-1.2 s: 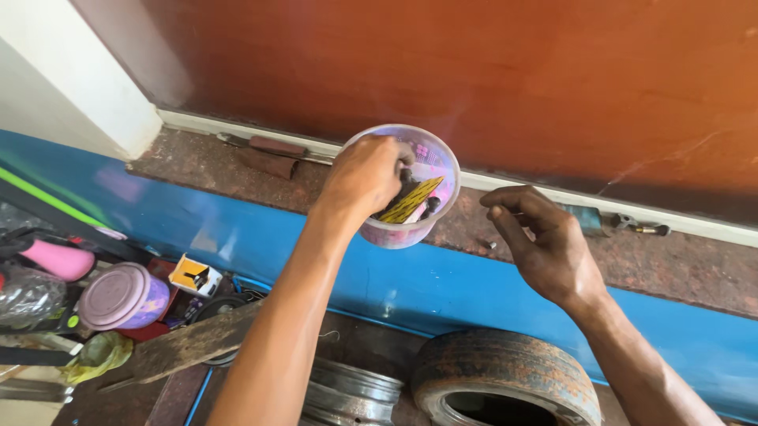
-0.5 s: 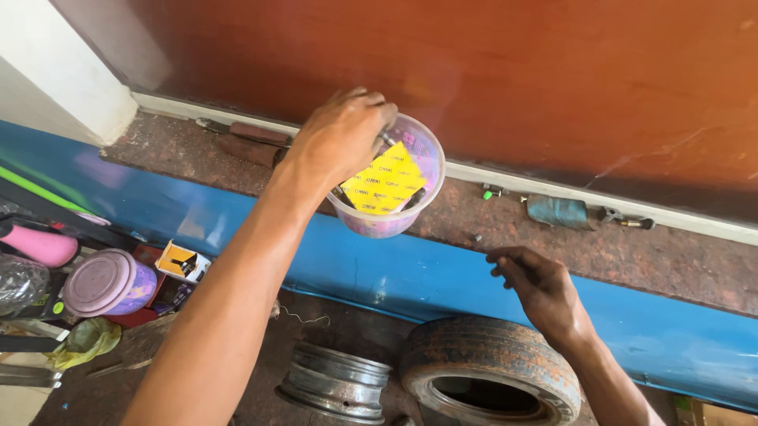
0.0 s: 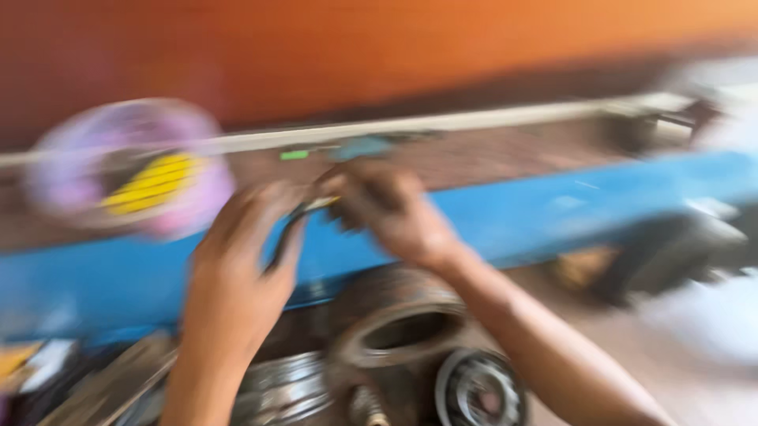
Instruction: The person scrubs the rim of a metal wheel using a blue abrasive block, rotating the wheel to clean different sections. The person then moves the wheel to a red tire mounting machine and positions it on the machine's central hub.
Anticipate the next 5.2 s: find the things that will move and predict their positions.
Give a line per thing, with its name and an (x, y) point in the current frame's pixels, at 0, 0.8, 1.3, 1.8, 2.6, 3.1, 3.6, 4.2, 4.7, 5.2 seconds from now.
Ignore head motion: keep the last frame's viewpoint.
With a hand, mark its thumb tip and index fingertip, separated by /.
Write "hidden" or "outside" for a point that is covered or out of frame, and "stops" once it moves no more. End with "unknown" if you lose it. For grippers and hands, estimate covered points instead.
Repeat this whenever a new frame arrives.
rubber tire valve stem with brass tip: (310, 206) outside outside outside outside outside outside outside outside outside
left hand: (287, 224)/(275, 204) outside outside outside outside outside outside outside outside outside
right hand: (342, 188)/(327, 190) (364, 412)/(349, 404) outside outside outside outside outside outside outside unknown

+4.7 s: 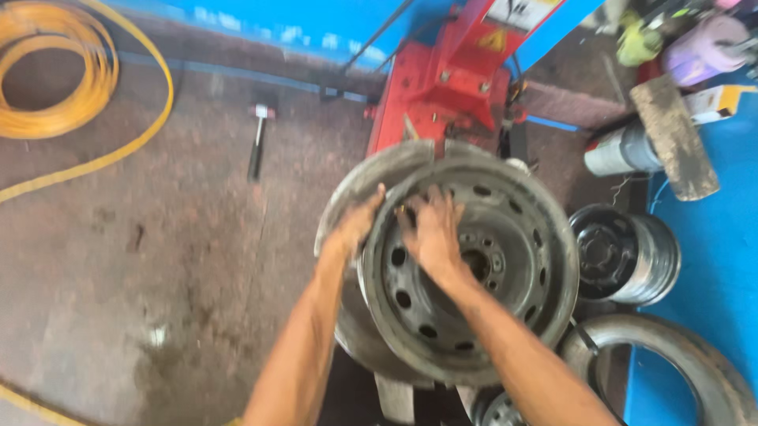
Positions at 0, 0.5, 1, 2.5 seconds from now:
grey steel wheel rim: (471, 263) (497, 223) (469, 259) (399, 252)
rubber tire valve stem with brass tip: (399, 209) (396, 207) (392, 204) (344, 198)
left hand: (379, 215)/(387, 188) (419, 179)/(400, 155) (392, 185)/(382, 176) (349, 180)/(336, 183)
right hand: (399, 221)/(404, 210) (572, 150)/(565, 139) outside (575, 289)/(569, 279)

